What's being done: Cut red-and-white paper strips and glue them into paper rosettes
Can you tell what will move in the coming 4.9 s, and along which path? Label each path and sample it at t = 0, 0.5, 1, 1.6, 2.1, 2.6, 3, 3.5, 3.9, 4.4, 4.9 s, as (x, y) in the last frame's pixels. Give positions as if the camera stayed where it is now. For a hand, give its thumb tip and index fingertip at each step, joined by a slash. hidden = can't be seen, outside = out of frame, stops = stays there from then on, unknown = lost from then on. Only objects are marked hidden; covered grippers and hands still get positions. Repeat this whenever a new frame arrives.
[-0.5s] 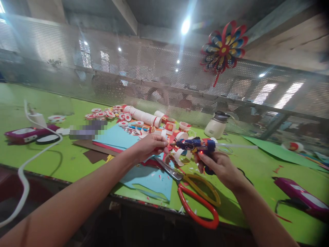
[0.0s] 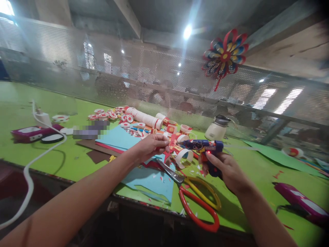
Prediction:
blue hot glue gun: (205, 146) (218, 148) (202, 157) (202, 163) stops
red-and-white paper strip rosette: (172, 142) (167, 143) (168, 139) (163, 140) (156, 137) (162, 139) (168, 137) stops
left hand: (172, 144)/(169, 147) (168, 140)/(165, 142) (171, 142)/(169, 144) (164, 134)/(162, 134) (158, 133)/(157, 133) (162, 133)/(160, 134) (169, 136)/(167, 139) stops
right hand: (207, 155)/(203, 164) (213, 152)/(214, 153) (208, 164)/(204, 157) (162, 147)/(162, 149) (154, 143)/(152, 143) (162, 142)/(164, 147) (169, 142)/(171, 146) (171, 143)/(171, 147) (170, 143)/(170, 147) (170, 143)/(171, 148) (176, 140)/(176, 149)

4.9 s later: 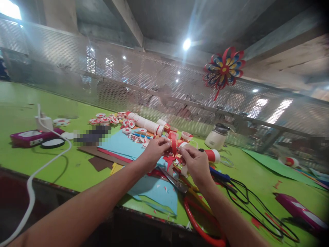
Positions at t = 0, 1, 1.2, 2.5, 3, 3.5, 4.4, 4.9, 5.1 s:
left hand: (175, 144)/(173, 146) (179, 150)/(176, 153) (179, 150)/(177, 153) (178, 151)/(176, 154) (178, 149)/(175, 152) (176, 144)/(174, 147) stops
right hand: (181, 148)/(181, 158) (178, 148)/(180, 155) (177, 149)/(181, 155) (177, 150)/(181, 155) (182, 148)/(182, 153) (176, 153)/(178, 158) stops

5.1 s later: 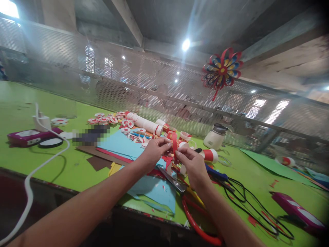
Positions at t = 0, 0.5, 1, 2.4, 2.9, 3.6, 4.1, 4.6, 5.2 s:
red-and-white paper strip rosette: (174, 143) (173, 144) (173, 144) (173, 143) (175, 144) (182, 154) (179, 150) stops
left hand: (177, 144)/(174, 148) (175, 143)/(174, 147) (173, 145)/(170, 148) (173, 143)/(170, 146) (175, 144)/(174, 146) (181, 155)/(177, 158) (177, 151)/(175, 154) (177, 151)/(176, 155) (179, 154)/(176, 156)
right hand: (174, 152)/(176, 154) (186, 146)/(185, 146) (198, 141)/(197, 151) unknown

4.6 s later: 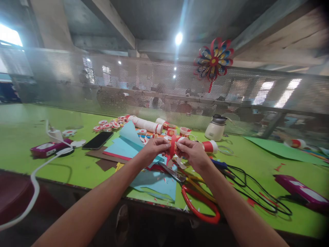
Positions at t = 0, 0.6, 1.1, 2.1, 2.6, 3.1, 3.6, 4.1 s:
red-and-white paper strip rosette: (173, 145) (172, 145) (172, 145) (180, 140) (178, 144) (178, 143) (175, 144) (174, 145)
light blue paper sheet: (126, 140) (126, 140) (126, 140) (124, 142) (136, 153) (124, 140) stops
left hand: (172, 146)/(172, 149) (173, 148)/(172, 151) (173, 149)/(170, 151) (159, 143)/(163, 138) (133, 148)/(132, 148) (146, 144)/(143, 147) (150, 146)/(146, 145) (143, 138)/(143, 138)
right hand: (176, 144)/(177, 148) (175, 144)/(176, 148) (174, 145)/(175, 149) (182, 140)/(183, 141) (181, 141)/(182, 142) (180, 141)/(181, 143) (178, 143)/(178, 146) (176, 143)/(177, 147)

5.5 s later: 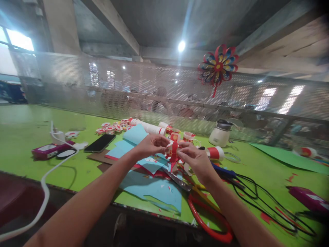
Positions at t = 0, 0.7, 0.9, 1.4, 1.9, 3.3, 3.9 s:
white paper cup base: (169, 149) hidden hidden hidden hidden (178, 147) (180, 149)
left hand: (170, 151)/(170, 145) (173, 150)/(172, 146) (173, 151)/(174, 146) (177, 154)/(176, 149) (176, 154)/(175, 150) (177, 153)/(175, 150) (174, 154)/(179, 152)
right hand: (178, 153)/(177, 156) (178, 151)/(177, 154) (178, 151)/(177, 154) (177, 152)/(175, 155) (179, 149)/(181, 146) (175, 154)/(179, 145) (174, 156)/(178, 144)

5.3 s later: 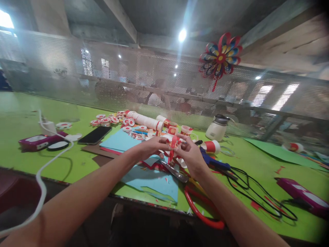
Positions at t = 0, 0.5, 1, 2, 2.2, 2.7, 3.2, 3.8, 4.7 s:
red-and-white paper strip rosette: (173, 145) (171, 145) (158, 132) (119, 111) (120, 116) (121, 116) (119, 116) (125, 118) (158, 128)
white paper cup base: (179, 142) (178, 141) (184, 141) (185, 159) (187, 158) hidden hidden hidden hidden
white paper cup base: hidden hidden hidden hidden hidden hidden hidden (151, 115) (178, 130)
left hand: (173, 149)/(174, 150) (171, 148)/(170, 148) (158, 133)/(158, 132) (120, 113)/(117, 111) (119, 118)/(116, 116) (123, 119)/(120, 118) (121, 118)/(119, 118) (127, 121)/(125, 121) (158, 127)/(157, 127)
right hand: (173, 147)/(177, 136) (173, 148)/(175, 137) (182, 141)/(184, 135) (183, 162)/(182, 154) (186, 159)/(183, 153) (169, 133)/(169, 134) unknown

